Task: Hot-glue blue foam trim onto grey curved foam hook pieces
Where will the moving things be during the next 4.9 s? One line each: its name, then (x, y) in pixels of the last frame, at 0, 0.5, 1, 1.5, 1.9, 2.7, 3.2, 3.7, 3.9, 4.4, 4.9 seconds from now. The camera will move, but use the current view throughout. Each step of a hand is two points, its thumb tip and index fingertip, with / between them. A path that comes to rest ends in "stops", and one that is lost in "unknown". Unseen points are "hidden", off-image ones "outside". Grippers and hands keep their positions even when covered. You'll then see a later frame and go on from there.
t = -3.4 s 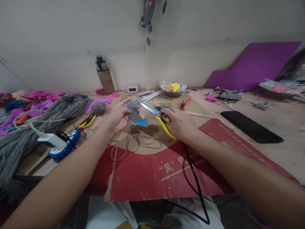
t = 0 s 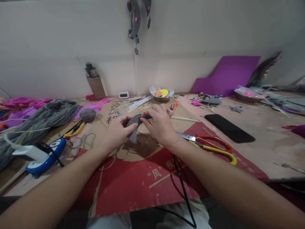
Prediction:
grey yarn-wrapped crescent with blue tip: (133, 125) (127, 122) (128, 120) (137, 121) (136, 117) (126, 102) (123, 100) (142, 109) (141, 108) (133, 99) (125, 98)
blue hot glue gun: (150, 118) (150, 118) (150, 118) (150, 118) (150, 118) (150, 118) (150, 118) (154, 117) (156, 117) (158, 117) (155, 115)
left hand: (139, 124)/(138, 122) (131, 117)/(130, 116) (128, 117)/(127, 114) (133, 119)/(131, 117) (136, 118)/(137, 122) (119, 113)/(119, 115) (118, 110)/(117, 110) (132, 120)/(131, 121) (130, 118)/(130, 121) (122, 113)/(121, 113) (117, 110)/(116, 112)
right hand: (142, 118)/(143, 118) (145, 116)/(146, 119) (142, 120)/(145, 114) (143, 116)/(145, 119) (140, 124)/(138, 122) (147, 118)/(146, 122) (143, 120)/(145, 116) (146, 113)/(148, 115) (148, 108)/(149, 113) (163, 114)/(167, 122) unknown

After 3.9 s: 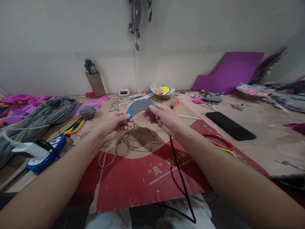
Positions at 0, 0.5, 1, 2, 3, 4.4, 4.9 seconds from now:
grey yarn-wrapped crescent with blue tip: (142, 105) (133, 96) (125, 95) (128, 104) stops
blue hot glue gun: (156, 114) (159, 114) (155, 112) (146, 108) stops
left hand: (130, 116)/(130, 118) (121, 110)/(121, 110) (117, 107)/(116, 109) (123, 113)/(122, 114) (127, 116)/(126, 115) stops
right hand: (148, 104)/(149, 110) (163, 111)/(168, 119) unknown

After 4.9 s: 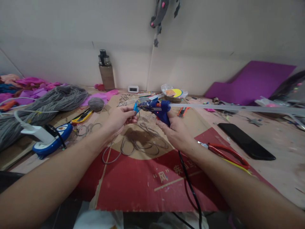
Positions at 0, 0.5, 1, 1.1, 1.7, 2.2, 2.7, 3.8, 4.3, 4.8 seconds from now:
grey yarn-wrapped crescent with blue tip: (142, 102) (140, 99) (137, 99) (135, 99) (141, 95) (139, 95) (140, 104) (148, 114) (149, 116) (151, 116)
blue hot glue gun: (161, 107) (160, 109) (163, 105) (168, 101) (167, 116) (178, 118) stops
left hand: (139, 113)/(137, 112) (136, 110)/(134, 110) (131, 110)/(131, 108) (130, 109)/(129, 107) (133, 108)/(131, 107) (132, 108)/(129, 108) (137, 114)/(137, 115) (140, 121)/(143, 120) (141, 119)/(142, 119) (142, 113)/(142, 110)
right hand: (156, 119)/(155, 110) (155, 121)/(154, 111) (159, 118)/(159, 116) (165, 112)/(167, 111) (165, 110)/(164, 113) (137, 116)/(138, 114) (140, 111)/(138, 113) (148, 106)/(147, 109) (148, 108)/(149, 110) (150, 106)/(151, 107)

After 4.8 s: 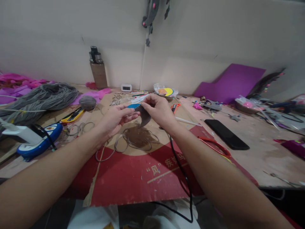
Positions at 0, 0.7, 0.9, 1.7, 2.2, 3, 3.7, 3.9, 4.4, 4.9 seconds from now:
grey yarn-wrapped crescent with blue tip: (144, 114) (139, 115) (138, 114) (135, 112) (134, 112) (135, 112) (133, 112) (134, 113) (134, 113) (133, 110)
left hand: (134, 111)/(135, 108) (132, 108)/(132, 106) (131, 107)/(129, 107) (131, 106)/(132, 106) (132, 107)/(131, 107) (134, 109)/(132, 108) (130, 107)/(129, 108) (131, 107)/(131, 107) (133, 106)/(131, 108) (133, 105)/(130, 106)
right hand: (142, 104)/(144, 105) (139, 103)/(142, 106) (138, 104)/(141, 107) (137, 105)/(138, 107) (136, 107)/(136, 109) (136, 107)/(139, 111) (135, 108)/(137, 111) (136, 107)/(139, 110) (136, 106)/(137, 110) (135, 107)/(136, 109)

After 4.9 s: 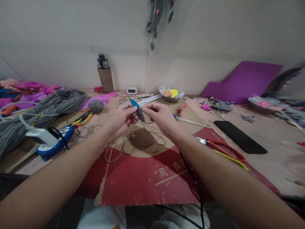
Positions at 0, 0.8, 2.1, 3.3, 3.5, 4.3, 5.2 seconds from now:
grey yarn-wrapped crescent with blue tip: (139, 112) (123, 98) (132, 133) (120, 100) (114, 96) (140, 111) (142, 116)
left hand: (139, 108)/(137, 108) (123, 96)/(117, 97) (124, 110)/(119, 114) (116, 93)/(111, 94) (108, 89)/(106, 89) (141, 106)/(139, 103) (143, 110)/(139, 103)
right hand: (142, 109)/(142, 111) (141, 109)/(140, 111) (160, 95)/(155, 101) (139, 118)/(138, 116) (149, 102)/(149, 108) (141, 112)/(142, 109) (142, 111)/(143, 107)

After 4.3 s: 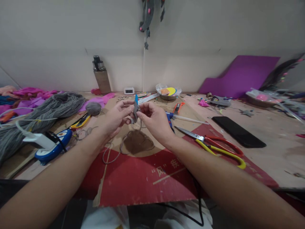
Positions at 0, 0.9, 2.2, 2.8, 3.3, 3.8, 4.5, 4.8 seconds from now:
grey yarn-wrapped crescent with blue tip: (135, 111) (137, 116) (126, 112) (125, 111) (121, 108) (123, 108) (127, 114) (128, 115)
blue hot glue gun: (169, 117) (169, 117) (169, 117) (169, 117) (169, 117) (164, 111) (150, 100) (147, 102)
left hand: (136, 106)/(134, 104) (138, 110)/(135, 104) (125, 103)/(123, 102) (123, 102)/(122, 101) (118, 101)/(118, 99) (121, 101)/(120, 100) (125, 104)/(125, 104) (126, 105)/(126, 105)
right hand: (137, 113)/(138, 110) (138, 111)/(138, 107) (140, 108)/(144, 110) (145, 118)/(150, 112) (158, 98)/(158, 104) (164, 118)/(165, 119) (150, 114)/(149, 105) (149, 116)/(147, 107)

